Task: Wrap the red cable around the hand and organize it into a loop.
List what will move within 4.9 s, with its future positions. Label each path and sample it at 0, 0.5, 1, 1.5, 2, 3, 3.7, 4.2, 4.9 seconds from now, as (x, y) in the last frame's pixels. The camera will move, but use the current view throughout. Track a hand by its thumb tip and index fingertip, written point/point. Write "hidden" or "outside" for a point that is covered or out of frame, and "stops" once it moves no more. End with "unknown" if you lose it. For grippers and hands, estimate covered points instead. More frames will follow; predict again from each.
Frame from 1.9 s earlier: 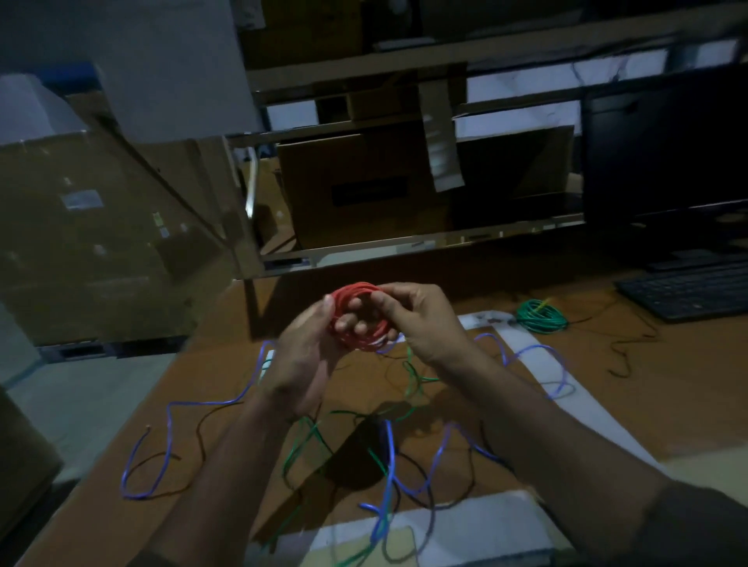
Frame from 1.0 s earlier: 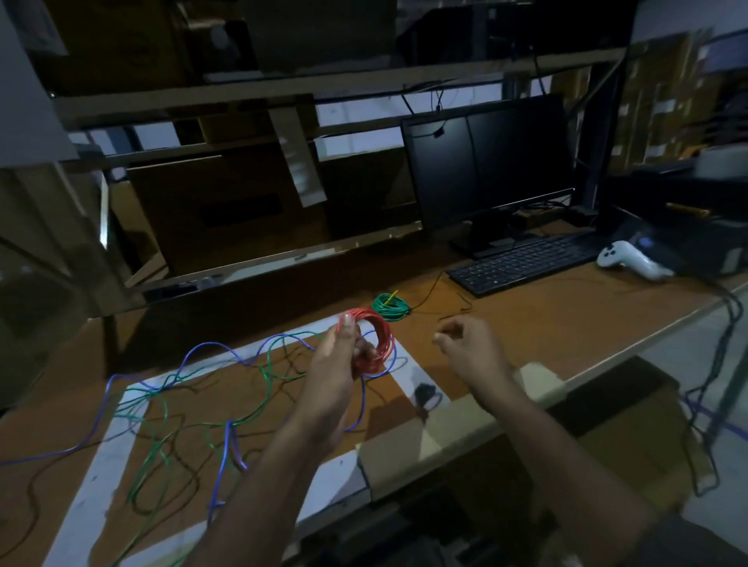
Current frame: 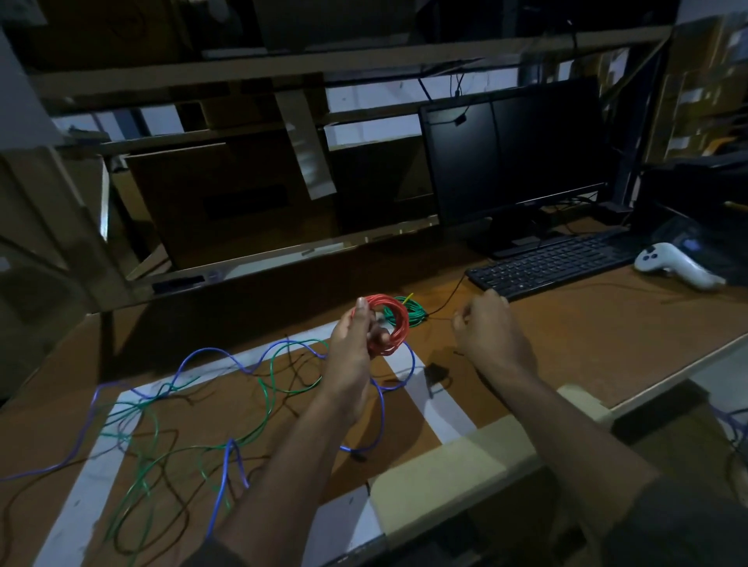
red coiled cable: (385, 324) (372, 327) (369, 328) (360, 327) (364, 329) (373, 345) (381, 342) (376, 343) (369, 340)
black twist tie: hidden (383, 360) (378, 365) (361, 355) (365, 338) hidden hidden (372, 314) (373, 315)
left hand: (366, 298)/(384, 305) (347, 298)/(357, 303) (339, 299)/(359, 305) (332, 291)/(356, 304) (326, 297)/(369, 319) (361, 326)/(377, 324) (381, 312)/(391, 308) (367, 313)/(385, 310) (372, 311)/(381, 308)
right hand: (461, 304)/(464, 314) (391, 360)/(385, 362) (386, 371)/(381, 370) (366, 368)/(362, 368) (374, 347)/(371, 340) (395, 357)/(394, 336) (394, 324)/(409, 310) (390, 313)/(403, 305) (390, 322)/(397, 309)

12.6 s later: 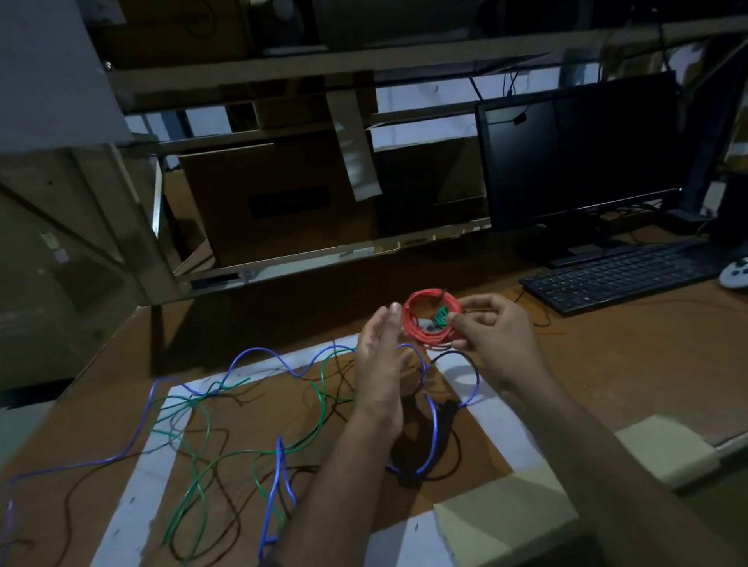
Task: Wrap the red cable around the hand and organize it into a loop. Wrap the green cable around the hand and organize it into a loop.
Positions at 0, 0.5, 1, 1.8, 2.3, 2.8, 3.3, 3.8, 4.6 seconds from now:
red coiled cable: (430, 317) (413, 330) (408, 342) stops
long green cable: (234, 451) (234, 451) (234, 451) (234, 451) (251, 455) (248, 430) (280, 455) (288, 406) (271, 453)
long blue cable: (294, 373) (294, 373) (294, 373) (294, 373) (306, 371) (313, 364) stops
black twist tie: (442, 296) (432, 310) (423, 324) hidden hidden hidden hidden hidden hidden
left hand: (396, 299)/(394, 302) (363, 313)/(366, 318) (371, 308)/(372, 312) (188, 418)/(196, 410) (231, 519)/(200, 460) (212, 480)/(183, 422) (186, 477)/(205, 447) (175, 405)/(93, 372) (69, 370)/(85, 337)
right hand: (449, 311)/(459, 302) (418, 311)/(428, 316) (432, 333)/(431, 332) (281, 480)/(269, 466) (331, 496)/(315, 479) (273, 449)/(266, 439) (281, 415)/(257, 412) (304, 365)/(275, 357) (298, 380)/(284, 369)

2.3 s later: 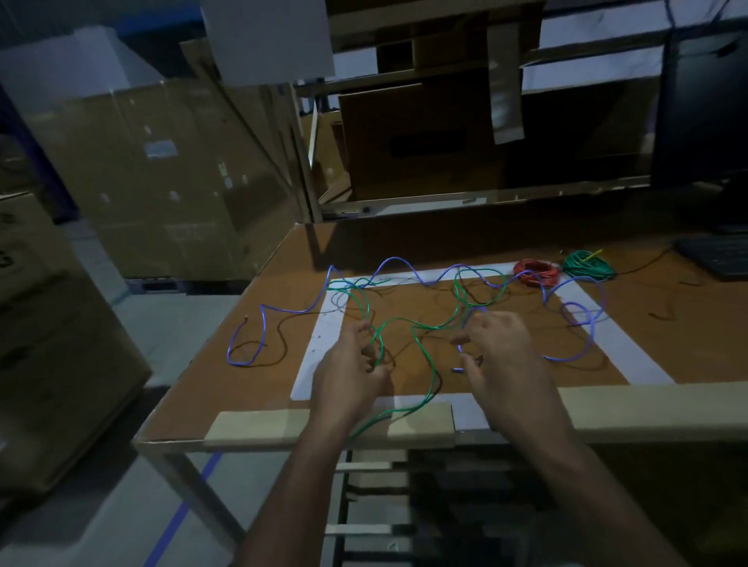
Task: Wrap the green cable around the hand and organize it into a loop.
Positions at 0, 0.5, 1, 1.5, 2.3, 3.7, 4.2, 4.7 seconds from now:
long green cable: (403, 325) (421, 293) (436, 319) (442, 291) (431, 316) (433, 284) (433, 291) (427, 291)
long blue cable: (450, 275) (467, 263) stops
left hand: (389, 359)/(372, 318) (396, 318)/(388, 274) (378, 314)/(394, 296) (362, 275)/(316, 243) (321, 231)/(327, 213) (329, 297)/(325, 268) (407, 358)/(391, 281) (343, 230)/(360, 267)
right hand: (466, 359)/(457, 344) (445, 302)/(436, 299) (441, 292)/(425, 285) (466, 257)/(445, 247) (460, 267)/(450, 258) (598, 239)/(577, 249) (528, 237)/(503, 234) (519, 210)/(491, 203)

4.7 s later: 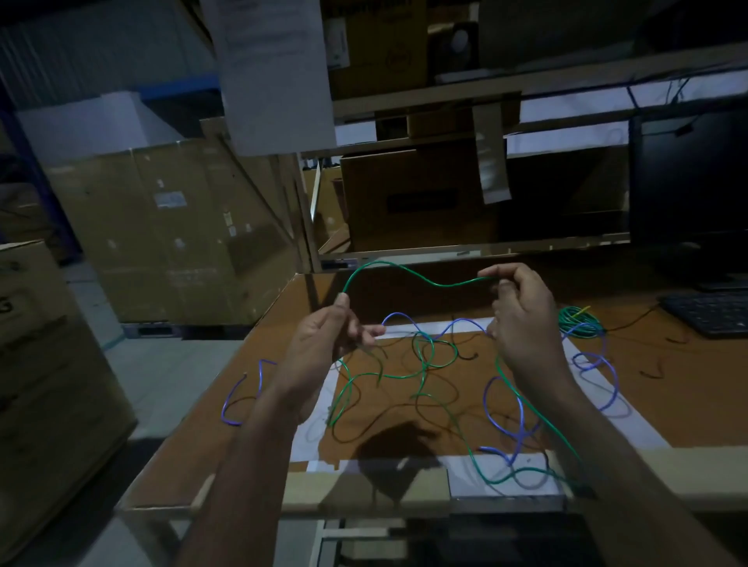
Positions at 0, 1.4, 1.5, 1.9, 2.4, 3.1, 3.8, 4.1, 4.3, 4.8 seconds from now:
long green cable: (421, 351) (420, 352) (422, 354) (411, 349) (408, 360) (413, 346) (368, 328) (351, 361) (360, 339) (363, 321)
left hand: (341, 292)/(356, 328) (377, 318)/(405, 316) (385, 316)/(419, 324) (365, 312)/(372, 339) (343, 301)/(350, 305) (372, 309)/(398, 336) (286, 267)/(296, 250) (335, 315)/(339, 282) (351, 311)/(365, 299) (367, 319)/(390, 322)
right hand: (506, 275)/(479, 268) (430, 303)/(419, 294) (435, 288)/(436, 295) (427, 298)/(431, 328) (412, 339)/(422, 364) (441, 278)/(431, 301) (400, 361)/(408, 371) (378, 373)/(381, 384) (398, 325)/(394, 336) (391, 297)/(401, 311)

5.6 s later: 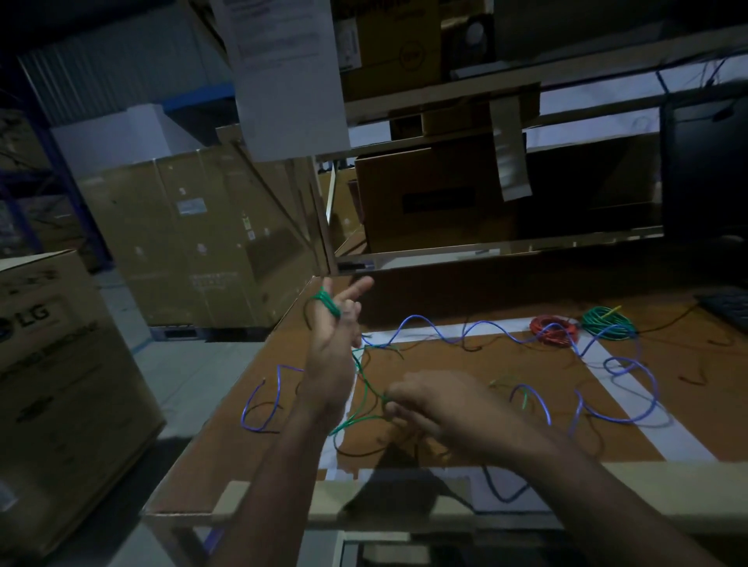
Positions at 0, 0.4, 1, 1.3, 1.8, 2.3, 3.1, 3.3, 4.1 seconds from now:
long green cable: (345, 339) (389, 327) (328, 316) (317, 318) (374, 325) (322, 307) (376, 318) (342, 327) (323, 310)
left hand: (352, 295)/(342, 271) (395, 322)/(416, 326) (293, 286)/(302, 299) (281, 266)/(320, 287) (378, 316)/(401, 332) (293, 265)/(305, 282) (379, 304)/(396, 332) (329, 289)/(350, 285) (347, 320)/(340, 277)
right hand: (387, 401)/(394, 405) (414, 311)/(427, 314) (406, 341)/(423, 350) (390, 376)/(388, 377) (407, 310)/(417, 319) (386, 360)/(398, 374) (404, 304)/(424, 313) (395, 330)/(406, 337) (378, 339)/(382, 348)

